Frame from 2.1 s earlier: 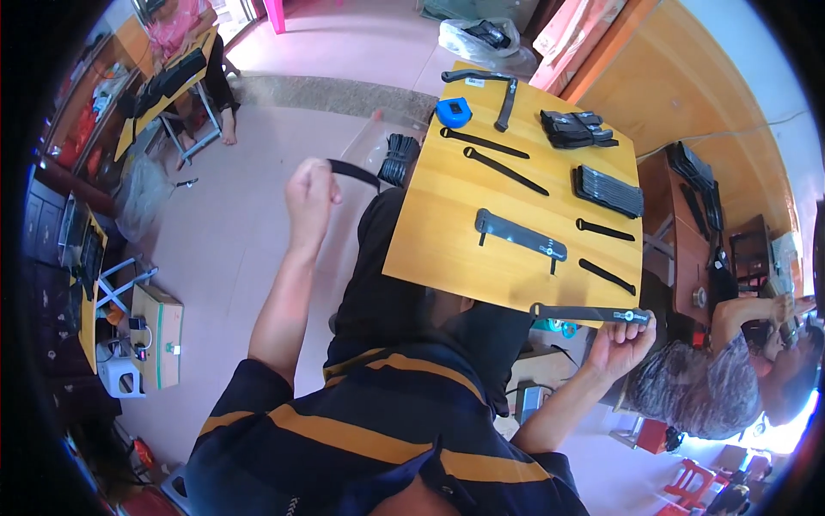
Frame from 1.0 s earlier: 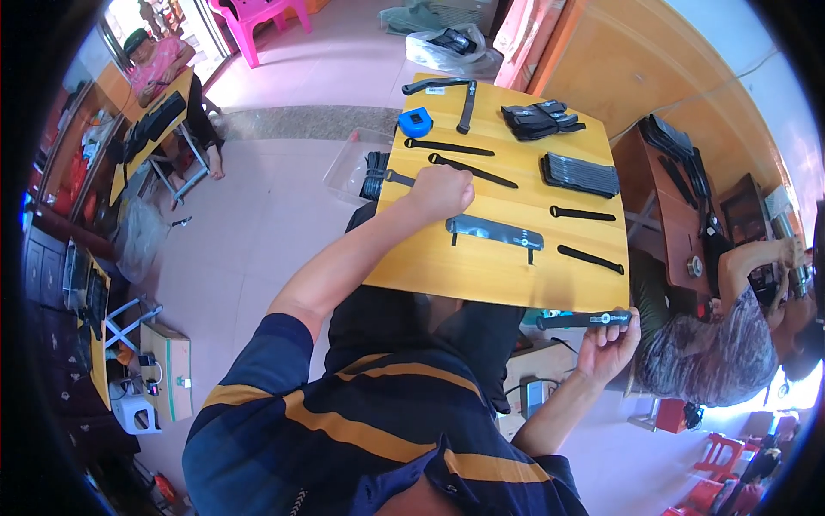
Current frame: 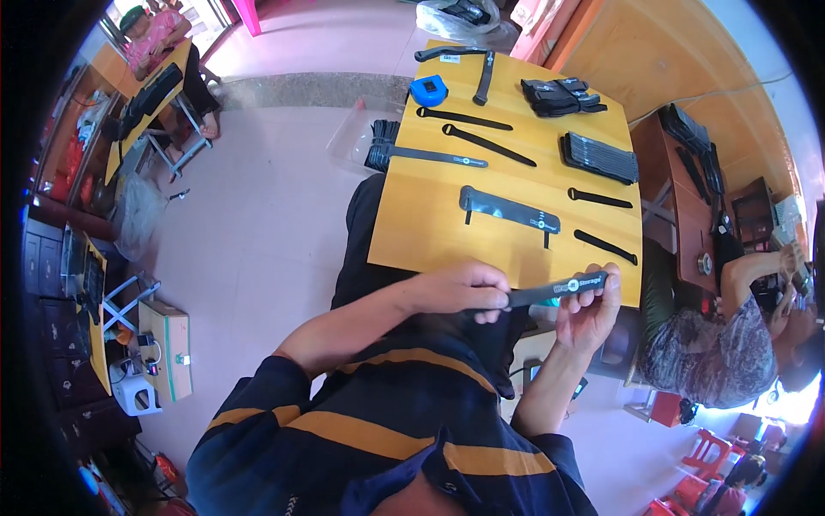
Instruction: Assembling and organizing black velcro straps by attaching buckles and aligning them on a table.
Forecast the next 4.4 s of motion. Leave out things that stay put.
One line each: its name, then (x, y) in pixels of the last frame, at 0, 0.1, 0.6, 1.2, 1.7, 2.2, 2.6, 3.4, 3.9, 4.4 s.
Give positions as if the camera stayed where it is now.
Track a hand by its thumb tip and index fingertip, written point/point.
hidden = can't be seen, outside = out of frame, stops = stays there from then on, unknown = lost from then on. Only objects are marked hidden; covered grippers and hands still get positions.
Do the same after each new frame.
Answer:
black velcro strap with logo: (552, 292) (539, 285) (516, 264) (512, 254) (512, 228) (510, 219) stops
left hand: (504, 301)/(502, 310) (482, 287)/(477, 297) (458, 250)/(457, 254) (450, 235)/(453, 242) (451, 216)/(444, 223) stops
right hand: (616, 273)/(602, 289) (616, 277)/(602, 292) (581, 279)/(573, 286) (576, 275)/(568, 279) (571, 246)/(567, 254) (566, 241)/(563, 251) (567, 243)/(564, 251) (565, 242)/(562, 252) stops

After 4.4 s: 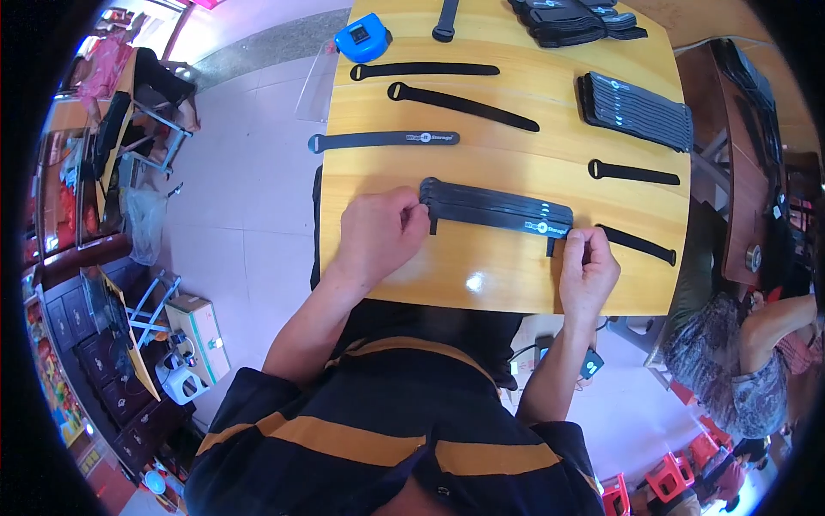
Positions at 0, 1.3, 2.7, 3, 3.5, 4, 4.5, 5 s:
black velcro strap with logo: (383, 139) (383, 139) (383, 139) (383, 139) (383, 139) (383, 139) (394, 124) (393, 131)
left hand: (420, 208)/(410, 218) (456, 166)/(445, 168) (473, 162)/(464, 157) (513, 160)/(506, 149) (494, 160)/(513, 131) (464, 156)/(479, 127) (330, 125)/(317, 114) (337, 131)/(334, 130)
right hand: (576, 231)/(573, 242) (504, 154)/(516, 117) (560, 153)/(575, 118) (540, 150)/(556, 117) (546, 152)/(560, 119) (559, 151)/(573, 124) (593, 161)/(600, 136) (515, 212)/(523, 182)

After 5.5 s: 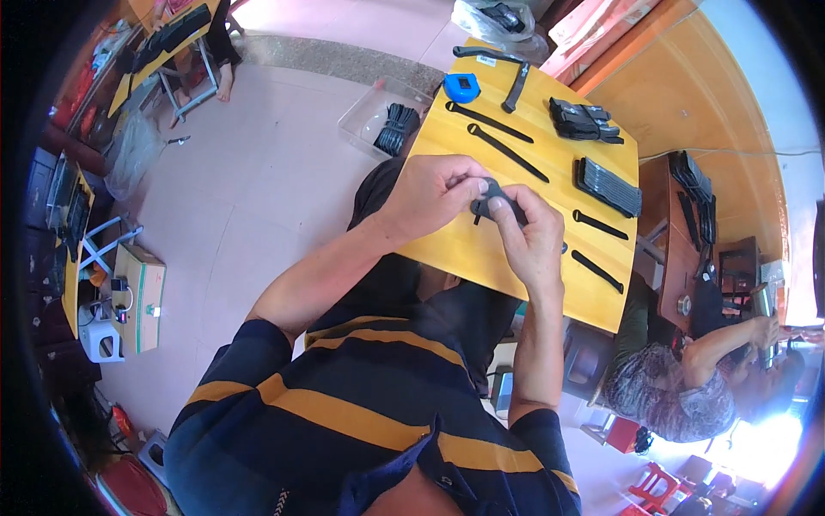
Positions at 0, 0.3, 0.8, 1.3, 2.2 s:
black velcro strap with logo: (503, 200) (501, 235) (506, 243) stops
left hand: (481, 186)/(484, 184) (461, 211)/(461, 215) stops
right hand: (497, 204)/(499, 201) (526, 258)/(529, 258) (553, 260)/(550, 259) stops

